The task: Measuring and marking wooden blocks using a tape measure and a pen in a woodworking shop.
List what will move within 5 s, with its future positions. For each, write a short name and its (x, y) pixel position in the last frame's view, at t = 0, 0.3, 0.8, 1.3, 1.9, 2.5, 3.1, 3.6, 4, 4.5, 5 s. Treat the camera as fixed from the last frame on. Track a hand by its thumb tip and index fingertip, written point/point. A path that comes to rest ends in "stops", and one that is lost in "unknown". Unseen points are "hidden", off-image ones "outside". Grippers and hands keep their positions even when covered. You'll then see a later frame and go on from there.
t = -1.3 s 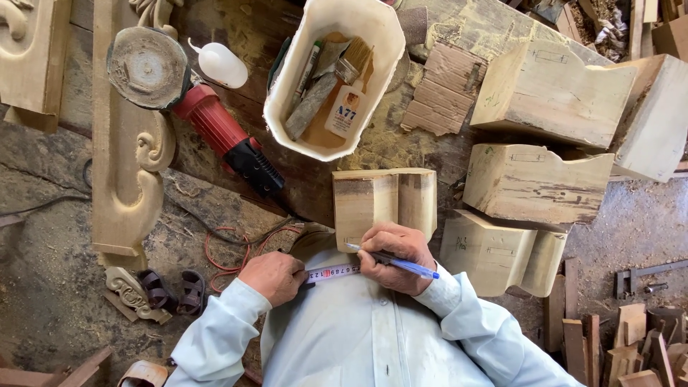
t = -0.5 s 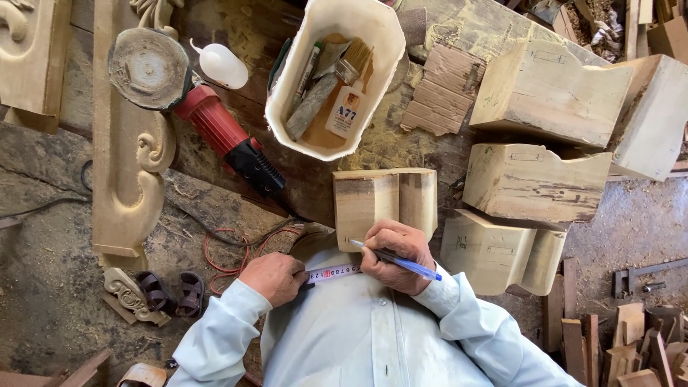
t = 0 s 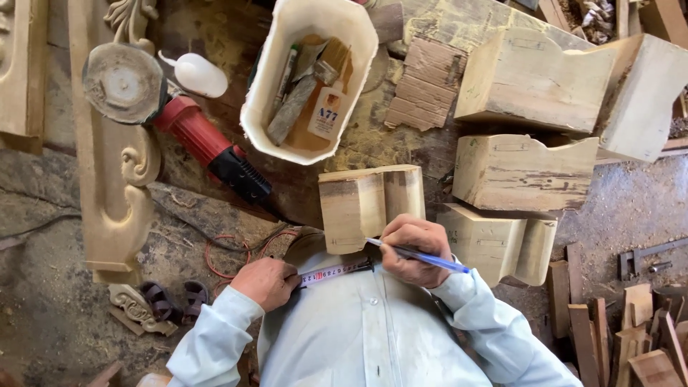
blue ballpoint pen: (419, 256) (415, 259) (414, 259) (414, 263) (413, 259) (412, 260) (423, 254) (377, 212) (390, 218) (398, 214) (516, 265)
tape measure: (316, 276) (316, 274) (316, 273) (314, 272) (314, 271) (308, 272) (258, 272) (286, 182) (302, 180) stops
shaped wooden block with dark band: (371, 204) (371, 204) (371, 204) (371, 204) (371, 204) (371, 204) (370, 206) (355, 205) (373, 205) (378, 199) (396, 180)
left hand: (296, 275)/(294, 284) (297, 274)/(297, 280) (299, 273)/(298, 278) (297, 272)/(296, 279) (297, 271)/(297, 276) (291, 273)/(292, 275) (241, 232)/(261, 222) (298, 190)/(278, 159) (267, 175)/(279, 162) outside (361, 226)/(384, 179)
right hand: (380, 244)/(384, 248) (376, 246)/(380, 249) (374, 246)/(378, 251) (376, 250)/(380, 254) (375, 247)/(379, 251) (374, 248)/(379, 252) (385, 247)/(400, 241) (388, 229)/(377, 204) (399, 233)/(389, 209) (401, 222)/(399, 200) (503, 233)/(515, 249)

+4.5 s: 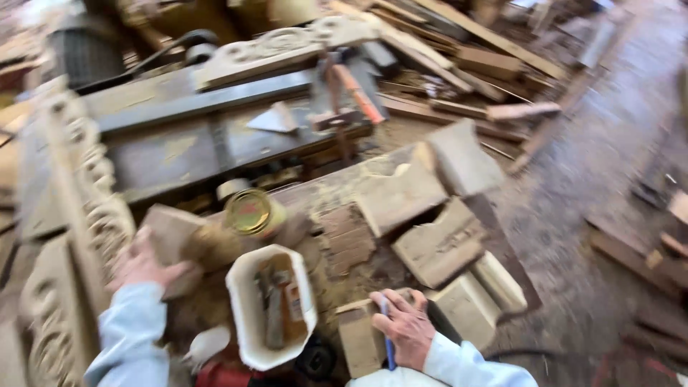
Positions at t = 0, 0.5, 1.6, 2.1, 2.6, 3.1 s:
blue ballpoint pen: (387, 334) (464, 322) (518, 277) (531, 274) (576, 183) (435, 254)
shaped wooden block with dark band: (371, 331) (371, 310) (378, 313) stops
pale shaped wooden block: (478, 300) (478, 300) (495, 309) (506, 313) (539, 271) (539, 271)
left hand: (195, 263)/(149, 231) (367, 365)/(358, 320) (494, 330)/(462, 323) (498, 328)/(497, 327) (545, 343)/(520, 365) (449, 257)/(444, 245)
right hand: (395, 338)/(379, 325) (437, 308)/(457, 310) (500, 286)/(505, 279) (510, 273)/(510, 275) (569, 200)/(553, 206) (551, 198)/(528, 188)

